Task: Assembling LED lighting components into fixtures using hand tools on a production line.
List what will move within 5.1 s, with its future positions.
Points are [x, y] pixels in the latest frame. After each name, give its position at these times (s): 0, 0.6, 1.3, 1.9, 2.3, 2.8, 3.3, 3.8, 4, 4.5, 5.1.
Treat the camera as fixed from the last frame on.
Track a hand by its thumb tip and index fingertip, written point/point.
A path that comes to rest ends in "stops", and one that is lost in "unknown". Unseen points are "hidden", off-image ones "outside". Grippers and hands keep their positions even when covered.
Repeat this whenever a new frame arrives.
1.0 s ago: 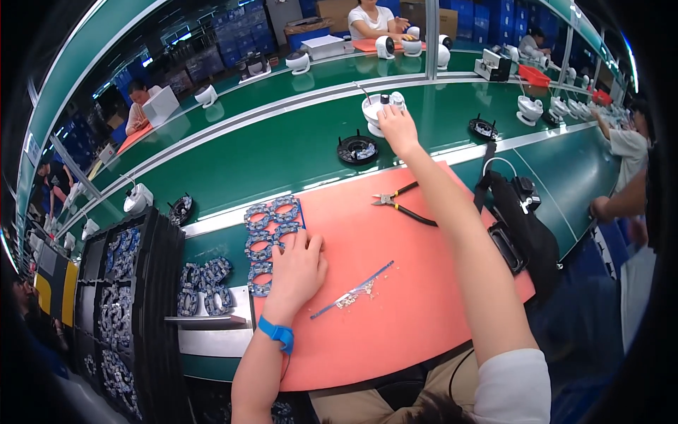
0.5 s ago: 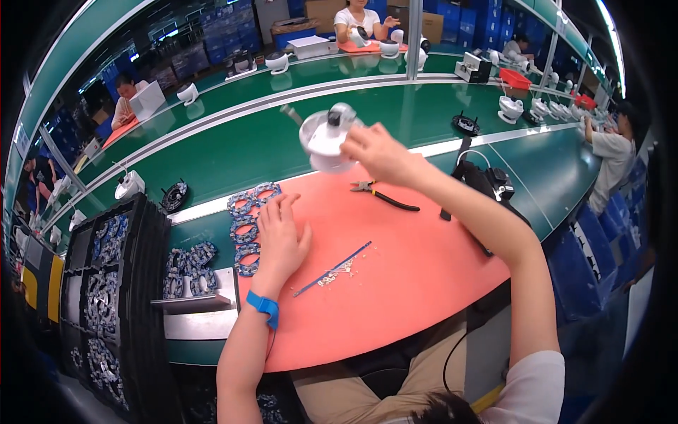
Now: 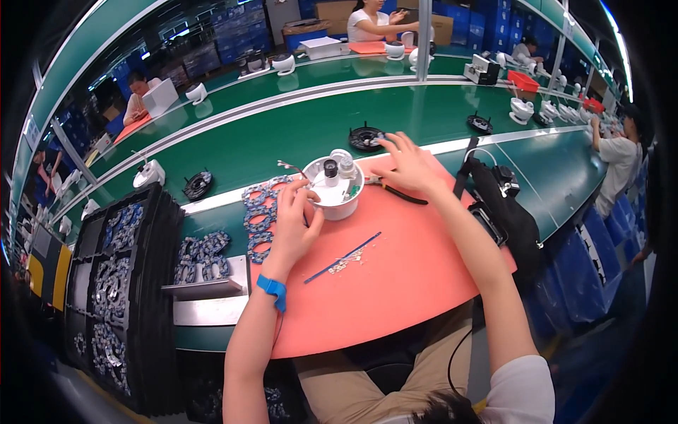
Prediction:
white dome housing with wires: [335, 185] [336, 186] [335, 186] [333, 186] [334, 185] [335, 186] [335, 186] [335, 186] [335, 186] [367, 122] [401, 119]
black and yellow cutting pliers: [390, 185] [392, 180] [345, 191] [341, 189] [342, 190] [351, 194] [406, 172] [404, 187] stops
left hand: [316, 211]/[313, 201] [319, 182]/[316, 176] [305, 173]/[306, 170] [307, 172]/[306, 170] [310, 174]/[309, 171] [296, 170]/[297, 167] [328, 186]/[331, 183] [372, 267]/[361, 262] [381, 270]/[365, 267] [384, 266]/[369, 260] [263, 206]/[247, 204]
right hand: [373, 174]/[380, 146] [399, 189]/[407, 176] [359, 207]/[370, 181] [353, 205]/[364, 174] [350, 206]/[365, 175] [360, 209]/[370, 187] [408, 183]/[420, 175] [380, 202]/[376, 179] [361, 213]/[348, 193] [374, 139]/[374, 127] [333, 200]/[331, 194]

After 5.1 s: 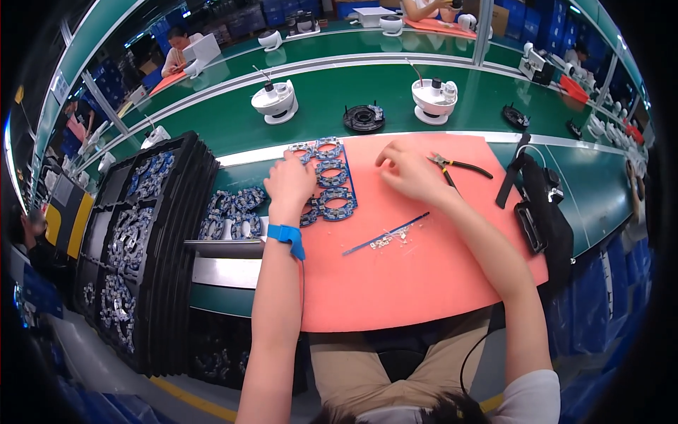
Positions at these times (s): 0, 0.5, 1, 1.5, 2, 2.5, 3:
black and yellow cutting pliers: [453, 170] [453, 170] [453, 170] [453, 170] [495, 138] [602, 214] [593, 206]
blue panel of ring-shaped circuit boards: [322, 182] [334, 164] [376, 146] [363, 176] stops
left hand: [308, 166]/[290, 161] [315, 145]/[308, 131] [351, 144]/[352, 121] [331, 157]/[322, 166] [324, 162]/[313, 172] [315, 160]/[305, 171] [305, 162]/[296, 174]
right hand: [385, 170]/[383, 164] [375, 163]/[375, 151] [404, 122]/[395, 119] [411, 145]/[420, 148] [514, 145]/[519, 147] [590, 211]/[589, 213] [576, 206]/[582, 197]

